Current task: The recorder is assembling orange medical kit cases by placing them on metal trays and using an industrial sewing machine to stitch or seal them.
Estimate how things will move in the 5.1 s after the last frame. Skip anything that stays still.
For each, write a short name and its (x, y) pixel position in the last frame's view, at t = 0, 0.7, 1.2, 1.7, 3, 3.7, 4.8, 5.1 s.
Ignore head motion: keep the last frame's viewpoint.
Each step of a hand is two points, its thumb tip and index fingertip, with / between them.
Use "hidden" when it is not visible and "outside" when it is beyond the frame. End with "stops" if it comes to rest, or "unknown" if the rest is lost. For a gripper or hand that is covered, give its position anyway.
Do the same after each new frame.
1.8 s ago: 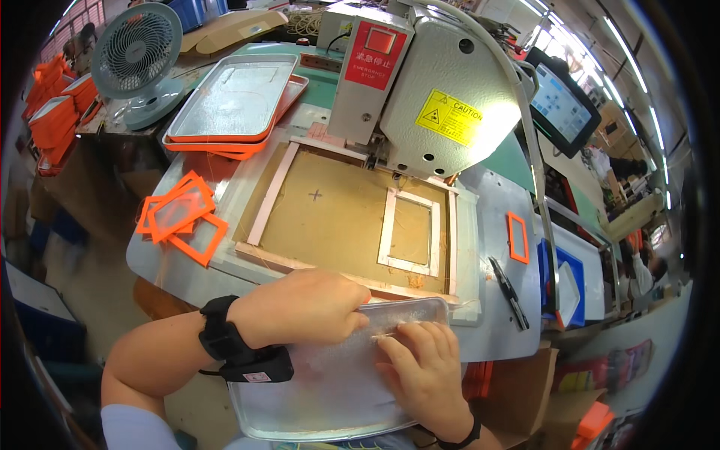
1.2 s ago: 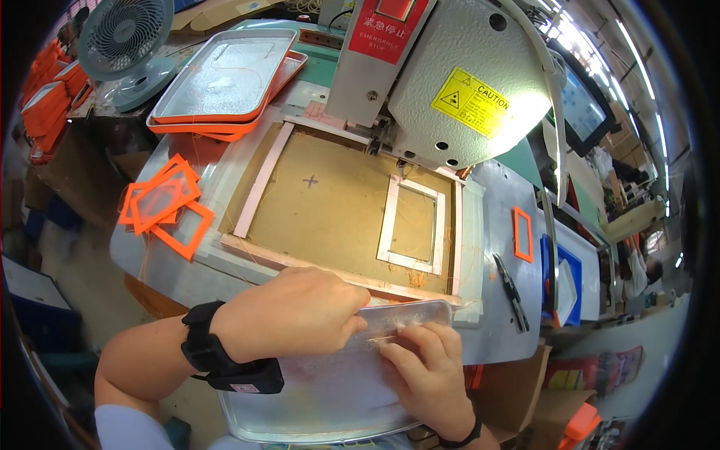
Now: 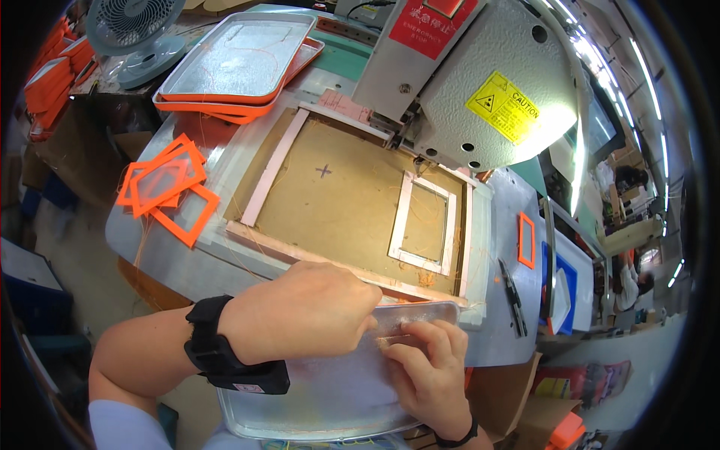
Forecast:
right hand: (397, 364)/(385, 344) (379, 356)/(388, 342) (409, 334)/(417, 333) (418, 361)/(391, 343) (430, 347)/(427, 338) (435, 359)/(412, 341) (466, 358)/(475, 352) (439, 359)/(432, 343)

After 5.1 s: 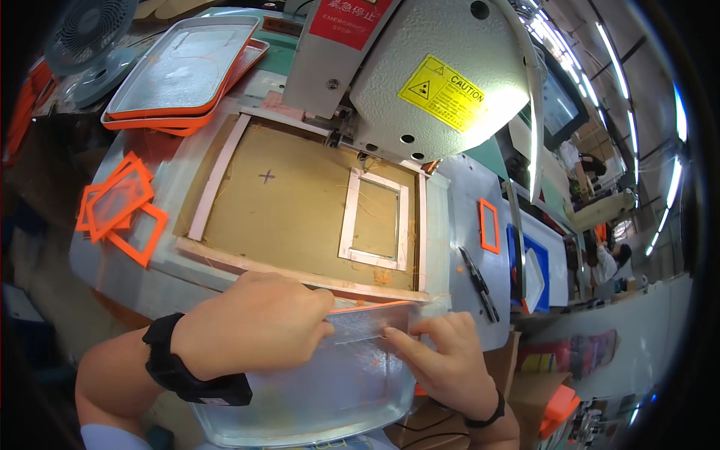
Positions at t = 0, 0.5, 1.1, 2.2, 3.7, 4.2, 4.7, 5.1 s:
orange medical kit case shell with white cross and silver lining: (309, 377) (310, 378) (354, 318) (360, 345) (358, 349) stops
left hand: (324, 333)/(303, 321) (322, 332)/(302, 319) (319, 286)/(302, 279) (317, 286)/(315, 249) (325, 291)/(324, 250) (327, 289)/(327, 247) stops
right hand: (407, 355)/(396, 340) (398, 356)/(399, 345) (426, 341)/(440, 296) (366, 325)/(353, 286) (376, 318)/(357, 288) (386, 317)/(364, 297) (368, 295)/(365, 281) (366, 289)/(368, 283)

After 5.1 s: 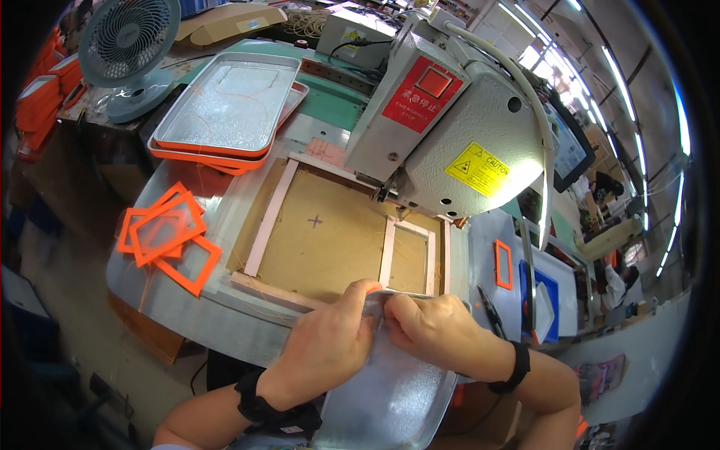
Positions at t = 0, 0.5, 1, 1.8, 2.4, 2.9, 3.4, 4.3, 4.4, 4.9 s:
right hand: (399, 322)/(401, 317) (481, 322)/(492, 314) (432, 347)/(417, 324) (428, 337)/(427, 323) (507, 289)/(512, 295) (459, 348)/(448, 331) (453, 356)/(449, 337) (460, 356)/(443, 344) (457, 357)/(444, 347) (443, 346)/(449, 341)

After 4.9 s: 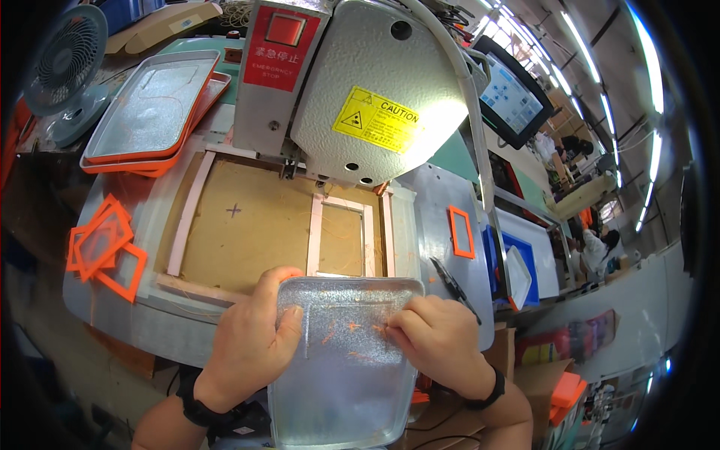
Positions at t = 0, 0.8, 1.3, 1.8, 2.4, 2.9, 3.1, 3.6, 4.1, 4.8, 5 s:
right hand: (397, 329)/(401, 324) (422, 344)/(395, 327) (424, 346)/(401, 333) (428, 344)/(400, 331) (416, 342)/(397, 328) (418, 345)/(410, 334) (401, 356)/(400, 344) (416, 345)/(403, 329) (366, 390)/(339, 358) (366, 339)/(338, 313) (367, 342)/(340, 317)

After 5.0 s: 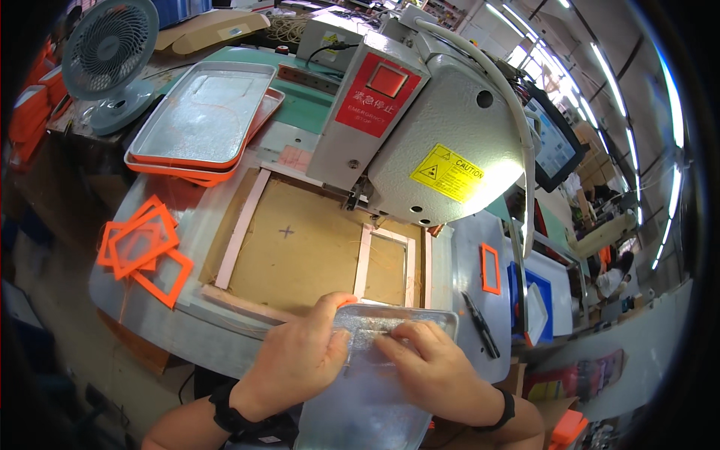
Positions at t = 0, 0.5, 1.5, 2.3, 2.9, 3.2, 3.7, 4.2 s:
orange medical kit case shell with white cross and silver lining: (372, 380) (372, 382) (369, 383) (371, 384) (375, 382) (375, 382) (386, 336) (423, 411)
left hand: (345, 335)/(346, 299) (345, 336)/(346, 301) (342, 339)/(346, 298) (340, 340)/(345, 301) (333, 339)/(337, 300) (332, 336)/(336, 298) (279, 311)/(276, 274) (302, 438)/(292, 433)
right hand: (400, 365)/(379, 342) (405, 364)/(383, 342) (398, 365)/(366, 342) (406, 370)/(391, 346) (412, 363)/(400, 335) (399, 392)/(380, 376) (450, 370)/(459, 330) (462, 358)/(500, 326)

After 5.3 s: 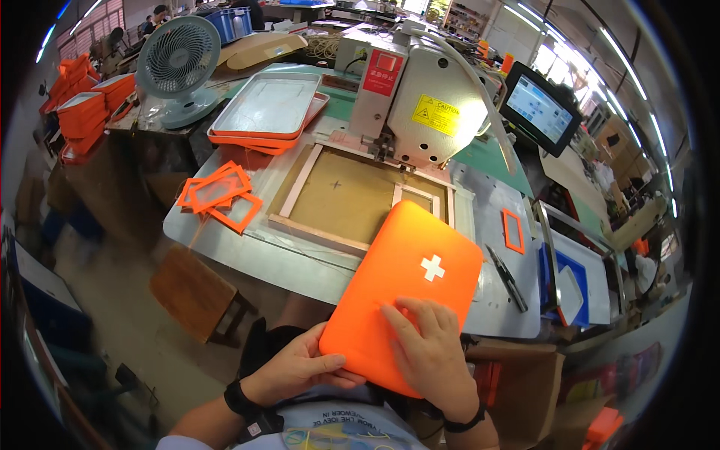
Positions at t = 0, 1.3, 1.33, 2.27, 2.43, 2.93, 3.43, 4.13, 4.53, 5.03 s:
left hand: (344, 355)/(350, 325) (352, 359)/(362, 330) (352, 359)/(362, 330) (357, 360)/(368, 333) (357, 361)/(369, 333) (357, 362)/(369, 335) (357, 363)/(367, 336) (347, 361)/(358, 340) stops
right hand: (400, 341)/(386, 311) (383, 347)/(382, 324) (384, 346)/(382, 324) (389, 350)/(390, 334) (388, 350)/(389, 333) (383, 375)/(378, 359) (377, 382)/(378, 369) (418, 396)/(421, 380) (393, 390)/(399, 375) (392, 389)/(401, 378)

